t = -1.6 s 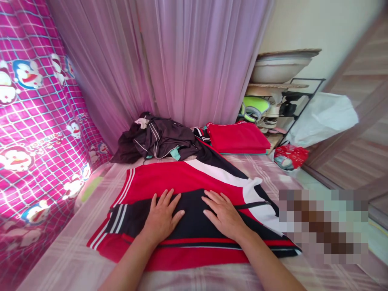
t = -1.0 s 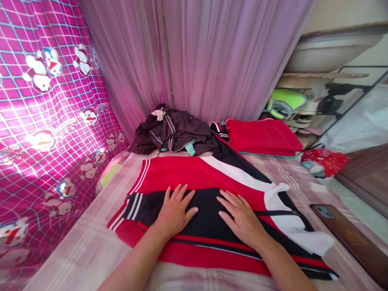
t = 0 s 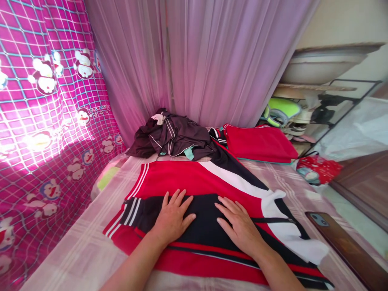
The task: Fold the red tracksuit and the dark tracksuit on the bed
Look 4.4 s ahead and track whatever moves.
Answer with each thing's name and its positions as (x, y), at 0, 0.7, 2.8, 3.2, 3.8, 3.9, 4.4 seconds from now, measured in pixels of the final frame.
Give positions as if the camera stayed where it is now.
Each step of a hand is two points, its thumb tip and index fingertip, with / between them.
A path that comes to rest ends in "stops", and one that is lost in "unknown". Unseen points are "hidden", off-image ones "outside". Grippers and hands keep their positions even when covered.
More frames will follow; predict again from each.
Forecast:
red, black and white tracksuit jacket: (205, 218) (206, 212) (215, 231) (205, 220) stops
left hand: (194, 215)/(193, 197) (193, 216)/(194, 198) (146, 189)/(151, 189) (158, 180)/(155, 181) (160, 174)/(156, 176) (160, 173)/(156, 175) (153, 173)/(151, 170)
right hand: (218, 217)/(212, 204) (215, 146)/(217, 142) outside (259, 169)/(253, 167) (262, 183)/(253, 178) (265, 189)/(256, 183) (264, 187)/(260, 184)

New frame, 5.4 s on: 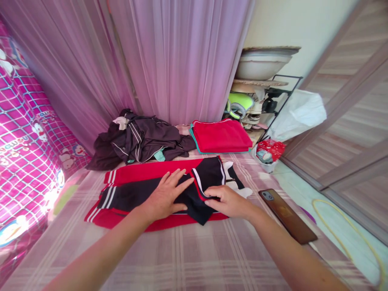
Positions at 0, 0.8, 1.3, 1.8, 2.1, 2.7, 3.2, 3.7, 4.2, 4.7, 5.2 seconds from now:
red, black and white tracksuit jacket: (185, 196) (173, 195) (172, 196) (173, 196) (174, 196) (174, 196) (175, 191) (175, 190) (182, 203) stops
left hand: (183, 204)/(191, 179) (154, 178)/(156, 171) (155, 180)/(156, 171) (155, 180)/(156, 171) (155, 180)/(156, 171) (156, 179)/(157, 171) (157, 180)/(157, 171) (136, 222)/(141, 205) (139, 247)/(145, 221) (168, 209)/(168, 198) (180, 189)/(183, 183)
right hand: (205, 202)/(210, 207) (221, 158)/(212, 157) (223, 159)/(225, 161) (223, 157)/(221, 156) (224, 156)/(222, 156) (209, 167)/(207, 161) (232, 177)/(229, 172) (235, 190)/(237, 180) (250, 199)/(250, 189) (246, 175)/(245, 172) (254, 174)/(255, 173)

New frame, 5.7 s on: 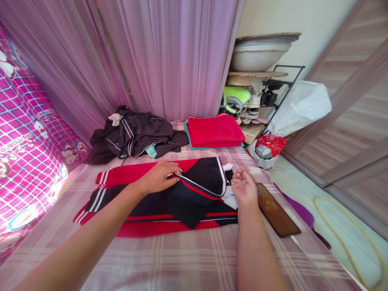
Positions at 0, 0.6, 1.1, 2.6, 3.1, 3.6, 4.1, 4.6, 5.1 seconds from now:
left hand: (178, 179)/(179, 179) (144, 172)/(141, 170) (140, 168)/(136, 166) (155, 183)/(154, 173) (169, 169)/(166, 163) (138, 172)/(134, 166) stops
right hand: (241, 169)/(242, 169) (240, 169)/(241, 168) (240, 170)/(241, 168) (196, 167)/(199, 160) (197, 167)/(200, 160) (197, 167)/(201, 160) (156, 177)/(159, 168) (198, 167)/(202, 161) (199, 172)/(203, 165)

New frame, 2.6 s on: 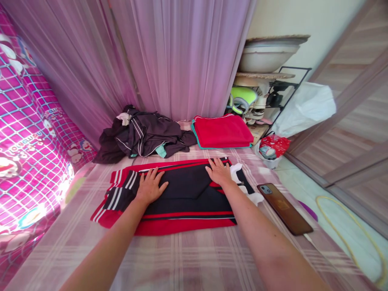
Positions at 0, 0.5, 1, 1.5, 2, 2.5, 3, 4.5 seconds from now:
left hand: (167, 182)/(164, 173) (179, 169)/(176, 162) (149, 171)/(144, 165) (149, 170)/(143, 165) (149, 170)/(144, 165) (149, 170)/(144, 165) (149, 170)/(145, 166) (158, 187)/(153, 176)
right hand: (206, 166)/(208, 160) (206, 167)/(209, 160) (207, 167)/(209, 160) (168, 177)/(169, 168) (208, 167)/(211, 160) (209, 172)/(212, 164) (215, 165)/(221, 159) (192, 183)/(193, 173)

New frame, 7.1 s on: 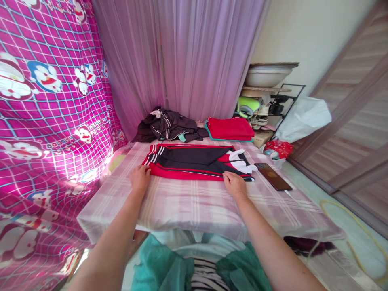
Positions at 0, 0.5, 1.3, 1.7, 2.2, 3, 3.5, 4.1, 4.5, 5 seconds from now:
left hand: (149, 169)/(149, 167) (145, 169)/(147, 169) (154, 169)/(154, 169) (154, 170)/(153, 171) (153, 171)/(153, 171) (146, 165)/(141, 166) (141, 166)/(140, 169) (144, 167)/(139, 168) (143, 165)/(141, 170) (146, 165)/(140, 166)
right hand: (225, 175)/(221, 174) (226, 175)/(221, 174) (226, 176)/(221, 175) (226, 176)/(221, 175) (226, 176)/(221, 175) (217, 179)/(215, 178) stops

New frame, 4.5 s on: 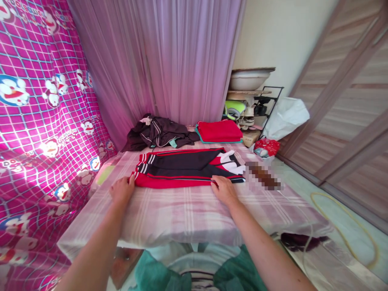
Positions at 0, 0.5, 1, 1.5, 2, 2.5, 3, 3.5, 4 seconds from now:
red, black and white tracksuit jacket: (186, 167) (187, 167) (188, 167) (189, 167) (187, 171) (188, 167) (188, 167) (198, 166) (201, 170)
left hand: (133, 176)/(132, 181) (137, 175)/(131, 177) (144, 169)/(135, 175) (147, 165)/(138, 174) (142, 173)/(135, 178) (141, 176)/(133, 182) (141, 175)/(134, 173) (171, 162)/(167, 153) (196, 171)/(199, 166)
right hand: (213, 183)/(210, 181) (213, 183)/(209, 181) (213, 183)/(210, 181) (211, 182)/(207, 179) (177, 158)/(173, 158) (145, 156)/(142, 154) (149, 156)/(148, 158) (174, 147)/(172, 146) (198, 151)/(192, 150)

